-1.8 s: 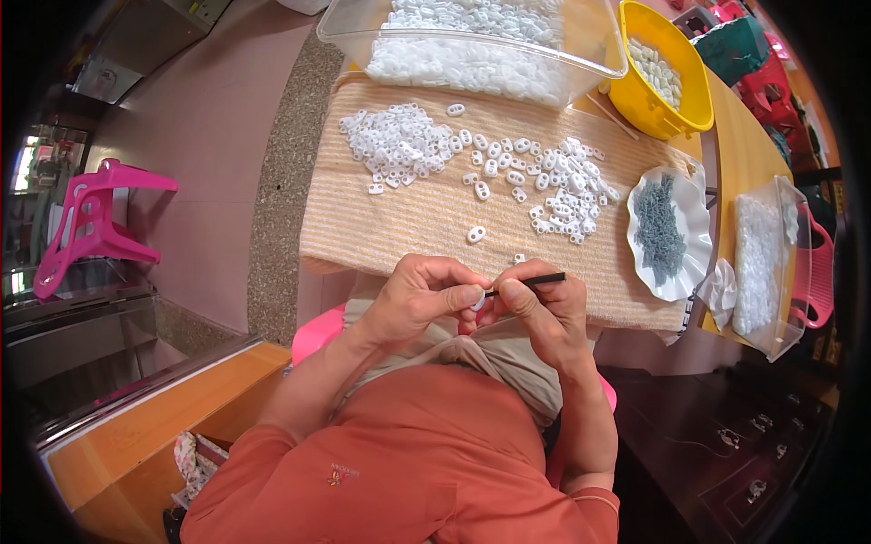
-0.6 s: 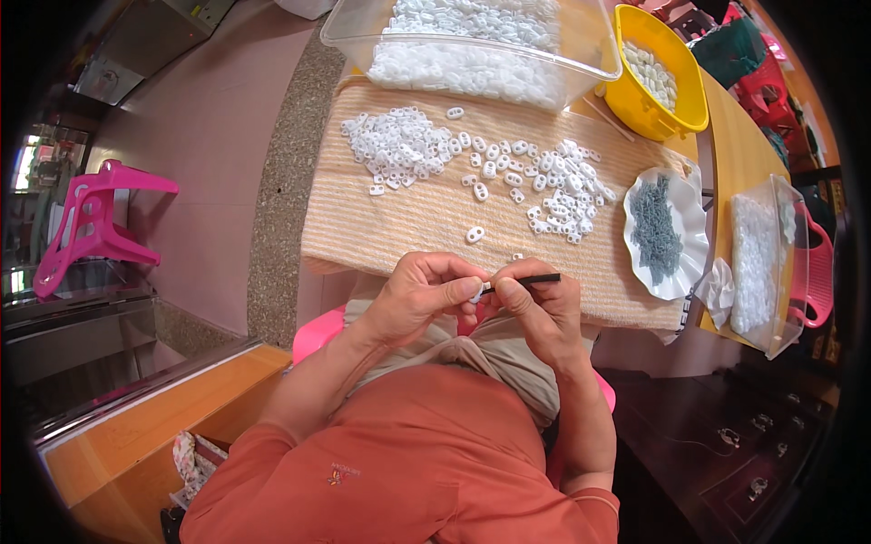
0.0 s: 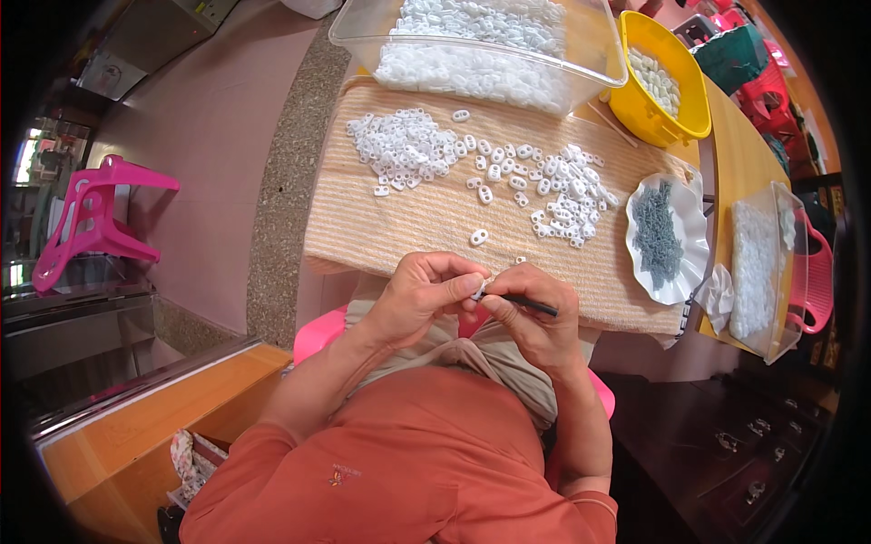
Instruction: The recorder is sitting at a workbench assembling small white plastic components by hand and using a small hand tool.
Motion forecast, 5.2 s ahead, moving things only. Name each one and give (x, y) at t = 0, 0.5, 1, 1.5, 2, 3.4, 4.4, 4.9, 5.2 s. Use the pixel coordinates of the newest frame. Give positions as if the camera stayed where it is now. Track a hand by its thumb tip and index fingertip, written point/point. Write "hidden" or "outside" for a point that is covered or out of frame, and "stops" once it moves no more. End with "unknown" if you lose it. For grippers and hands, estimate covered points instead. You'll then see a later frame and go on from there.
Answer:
thin black hand tool: (524, 302) (512, 327) (506, 332) (501, 322) (513, 308) (678, 227) (625, 199) (622, 163) (622, 163)
white oval two-hole plastic shell: (479, 291) (480, 284) (478, 284) (478, 281) (479, 282) (453, 261) (463, 266) (444, 266) (454, 263)
left hand: (475, 279)/(485, 275) (474, 275)/(485, 272) (469, 274)/(480, 269) (471, 272)/(479, 264) (471, 272)/(478, 263) (448, 248)/(454, 240) (450, 254)/(470, 249) (432, 251)/(455, 245) (440, 249)/(461, 244)
right hand: (483, 303)/(486, 297) (484, 304)/(483, 290) (485, 307)/(482, 295) (478, 295)/(490, 297) (481, 294)/(493, 296) (667, 234)/(670, 236) (626, 220)/(633, 210) (591, 214)/(600, 204) (552, 258)/(555, 249)

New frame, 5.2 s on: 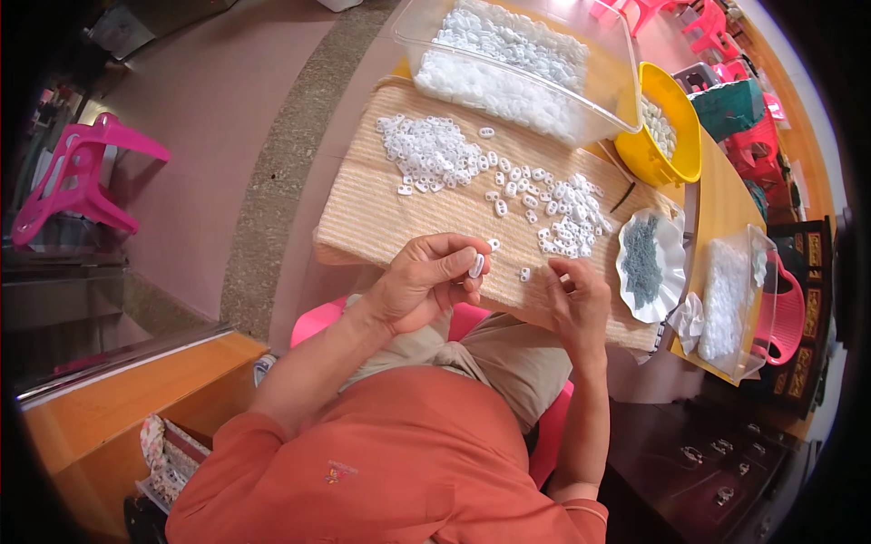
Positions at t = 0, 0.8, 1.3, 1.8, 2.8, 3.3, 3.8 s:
white oval two-hole plastic shell: (476, 265) (481, 265) (491, 277) (492, 281) (495, 286) stops
small white plastic insert: (524, 275) (528, 278) (530, 280) (524, 283) (508, 288) stops
left hand: (465, 251)/(484, 249) (471, 253)/(487, 249) (488, 270)/(496, 264) (487, 275)/(495, 267) (492, 282)/(497, 274) (492, 285)/(498, 275) (498, 296)/(505, 278)
right hand: (551, 273)/(554, 265) (524, 284)/(527, 275) (532, 286)/(532, 274) (529, 290)/(528, 275) (515, 296)/(516, 284) stops

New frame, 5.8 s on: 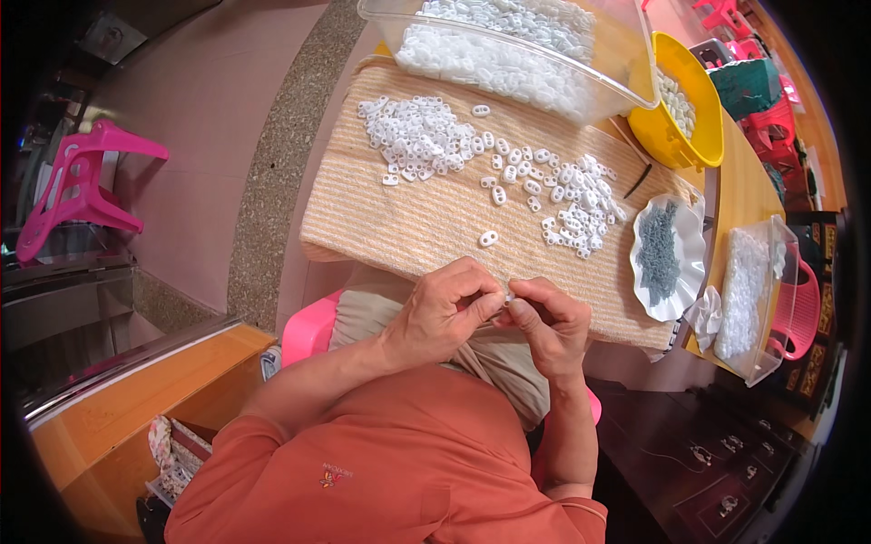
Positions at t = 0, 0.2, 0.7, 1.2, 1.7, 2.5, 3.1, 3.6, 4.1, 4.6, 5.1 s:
left hand: (500, 298)/(495, 300) (498, 296)/(494, 299) (493, 291)/(502, 286) (492, 291)/(499, 276) (492, 293)/(500, 279) (495, 297)/(504, 280) (499, 303)/(507, 283) stops

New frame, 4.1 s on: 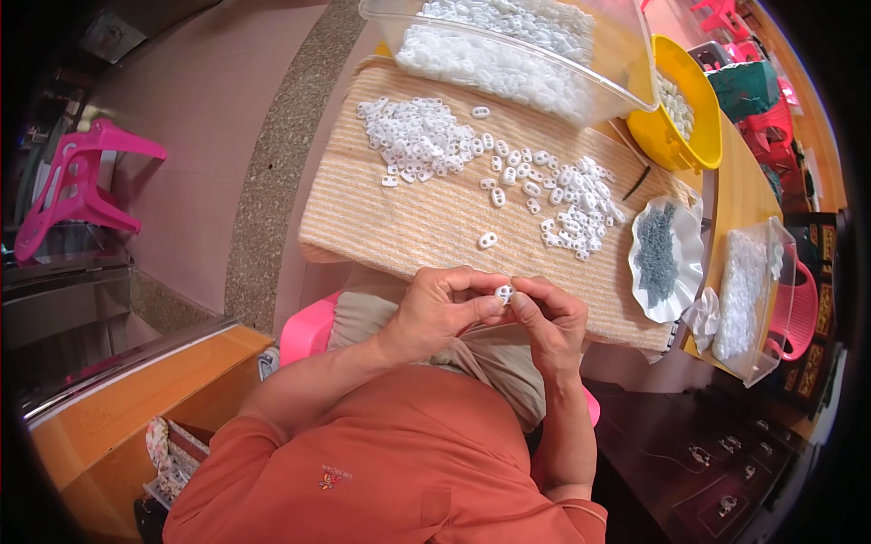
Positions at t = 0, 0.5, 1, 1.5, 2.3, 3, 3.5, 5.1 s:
white oval two-hole plastic shell: (504, 294) (504, 295) (506, 301) (505, 301) (505, 305) (503, 313) (503, 315) (505, 304)
small white plastic insert: (510, 294) (511, 295) hidden hidden (513, 306) (510, 313) (512, 314) hidden
right hand: (521, 308)/(513, 285) (519, 306)/(513, 287) (516, 305)/(513, 290) (512, 307)/(510, 292) (505, 319)/(510, 296) (500, 323)/(505, 304) (505, 321)/(508, 309) (512, 309)/(512, 297)

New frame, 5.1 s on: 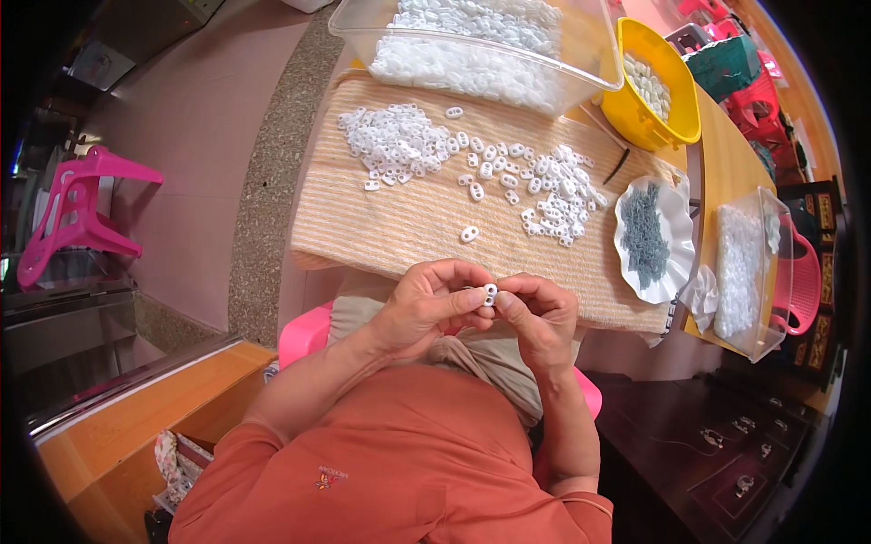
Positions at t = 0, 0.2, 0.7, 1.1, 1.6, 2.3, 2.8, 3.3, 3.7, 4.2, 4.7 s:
right hand: (499, 300)/(498, 288) (500, 299)/(497, 287) (497, 299)/(497, 283) (493, 303)/(493, 290) (494, 305)/(497, 295) (494, 309)/(493, 293) (493, 312)/(488, 303) (488, 306)/(486, 291) (498, 296)/(495, 281) stops

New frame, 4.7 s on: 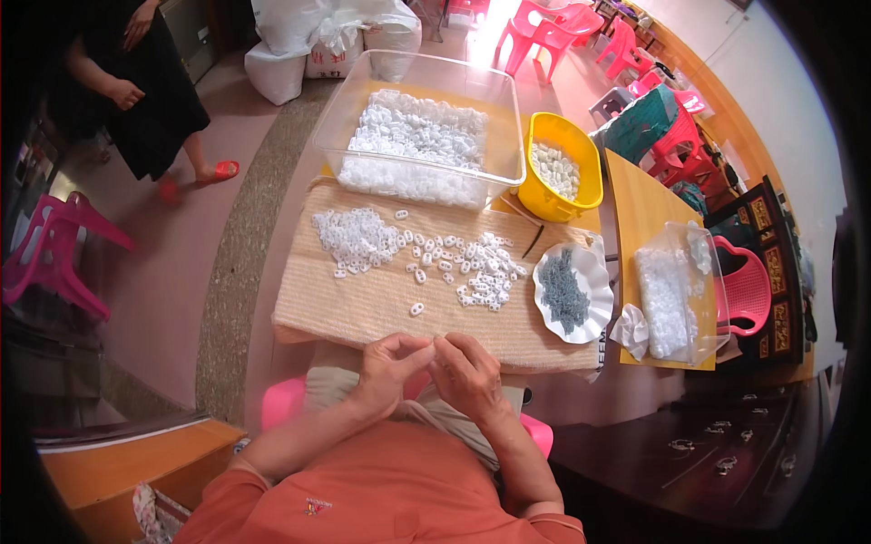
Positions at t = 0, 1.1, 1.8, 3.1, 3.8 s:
small white plastic insert: hidden hidden hidden (417, 346) (434, 361)
left hand: (428, 351)/(430, 346) (435, 353)/(437, 349) (417, 335)/(417, 326) (411, 332)/(420, 332) (428, 356)/(434, 349)
right hand: (438, 358)/(442, 342) (561, 197)/(574, 179) (462, 297)/(460, 289) (425, 353)/(425, 337) (542, 320)/(552, 303)

